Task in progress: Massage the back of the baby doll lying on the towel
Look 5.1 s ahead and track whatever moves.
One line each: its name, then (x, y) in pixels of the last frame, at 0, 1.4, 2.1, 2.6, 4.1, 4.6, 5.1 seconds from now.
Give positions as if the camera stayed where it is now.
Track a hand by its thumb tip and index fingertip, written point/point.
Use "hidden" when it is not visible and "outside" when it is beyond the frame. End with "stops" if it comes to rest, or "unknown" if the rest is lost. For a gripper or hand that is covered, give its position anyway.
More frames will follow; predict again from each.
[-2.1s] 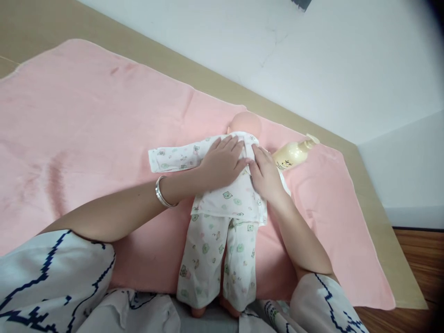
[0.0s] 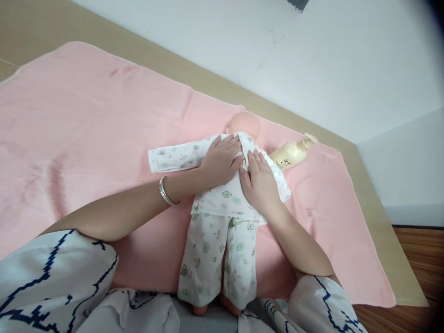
right hand: (243, 168)/(247, 152) (251, 158)/(249, 144) (245, 167)/(243, 148) (249, 169)/(247, 150) (240, 174)/(235, 155) (240, 171)/(235, 154) (244, 164)/(248, 145)

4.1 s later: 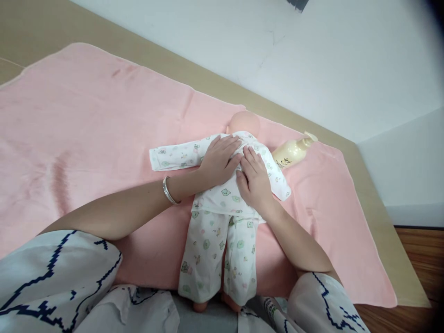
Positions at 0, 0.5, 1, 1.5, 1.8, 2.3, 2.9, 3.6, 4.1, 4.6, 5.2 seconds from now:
left hand: (238, 154)/(242, 144) (238, 154)/(243, 144) (239, 159)/(242, 144) (238, 155)/(236, 139) (241, 164)/(240, 146) (242, 166)/(241, 149) (242, 165)/(241, 149) (242, 163)/(241, 149) (245, 169)/(240, 151) (240, 155)/(237, 143) (238, 151)/(236, 140)
right hand: (240, 173)/(235, 154) (240, 170)/(235, 153) (244, 163)/(247, 144) (242, 167)/(249, 151) (249, 158)/(254, 142) (248, 159)/(252, 145) (248, 158)/(253, 145) (248, 159)/(251, 147) (249, 159)/(251, 149) (248, 163)/(247, 152) (246, 166)/(246, 152)

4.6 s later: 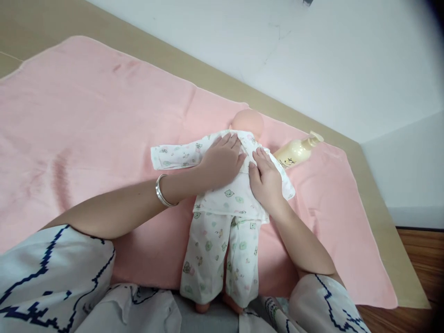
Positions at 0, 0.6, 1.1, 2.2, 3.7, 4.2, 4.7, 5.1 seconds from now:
baby doll in white patterned pajamas: (232, 195) (232, 195) (232, 195) (233, 196) (243, 216) stops
left hand: (244, 155)/(240, 142) (241, 151)/(239, 138) (241, 153)/(241, 139) (238, 152)/(241, 139) (274, 124)/(300, 131) (265, 153)/(312, 154) unknown
right hand: (252, 163)/(250, 151) (250, 166)/(249, 151) (249, 161)/(253, 142) (249, 169)/(253, 145) (225, 191)/(242, 137) (230, 210)/(241, 160) (210, 216)/(226, 159) (243, 204)/(222, 177)

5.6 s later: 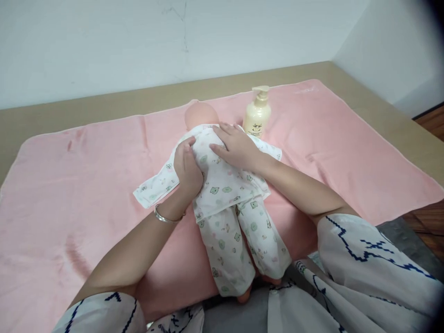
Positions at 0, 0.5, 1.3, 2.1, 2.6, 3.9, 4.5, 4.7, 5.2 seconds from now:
left hand: (184, 146)/(196, 141) (191, 151)/(196, 140) (210, 149)/(201, 134) (203, 145)/(202, 135) (203, 147)/(205, 141) (206, 149)/(203, 138) (210, 154)/(206, 142) (207, 151)/(199, 138) (214, 156)/(208, 144)
right hand: (211, 149)/(210, 132) (213, 151)/(214, 132) (215, 142)/(214, 128) (214, 153)/(211, 142) (216, 149)/(210, 140) (215, 145)/(212, 130) (215, 146)/(212, 131) (216, 148)/(213, 135) (214, 145)/(209, 132)

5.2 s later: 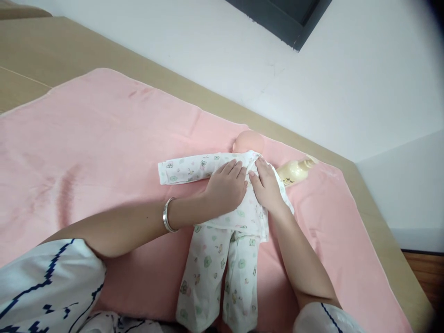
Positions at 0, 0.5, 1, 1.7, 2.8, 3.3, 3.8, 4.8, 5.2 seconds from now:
left hand: (247, 182)/(245, 168) (244, 178)/(244, 170) (242, 168)/(245, 161) (242, 170)/(242, 157) (243, 172)/(238, 156) (246, 172)/(240, 157) (248, 176)/(248, 166) (239, 173)/(241, 159) (239, 172)/(242, 160)
right hand: (250, 172)/(250, 159) (253, 172)/(255, 160) (248, 178)/(250, 165) (250, 174)/(251, 160) (249, 181)/(247, 170) (253, 178)/(252, 166) (254, 178)/(251, 164) (254, 176)/(255, 157) (252, 181)/(256, 156)

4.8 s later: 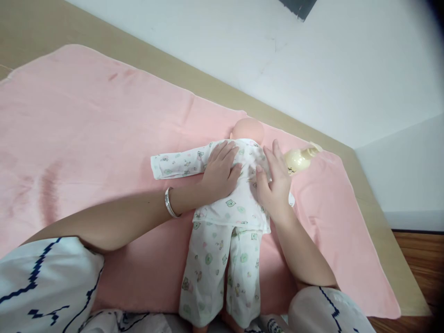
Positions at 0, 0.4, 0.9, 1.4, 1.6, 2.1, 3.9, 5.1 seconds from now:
left hand: (238, 164)/(240, 149) (237, 164)/(240, 150) (239, 169)/(243, 156) (302, 160)/(295, 161) (299, 131)/(293, 140) (297, 131)/(289, 140) (235, 138)/(266, 152) unknown
right hand: (254, 167)/(255, 146) (252, 173)/(256, 146) (244, 193)/(241, 166) (309, 166)/(318, 142) (322, 155)/(327, 136) (302, 157)/(308, 138) (166, 310)/(221, 232) outside/(207, 318)

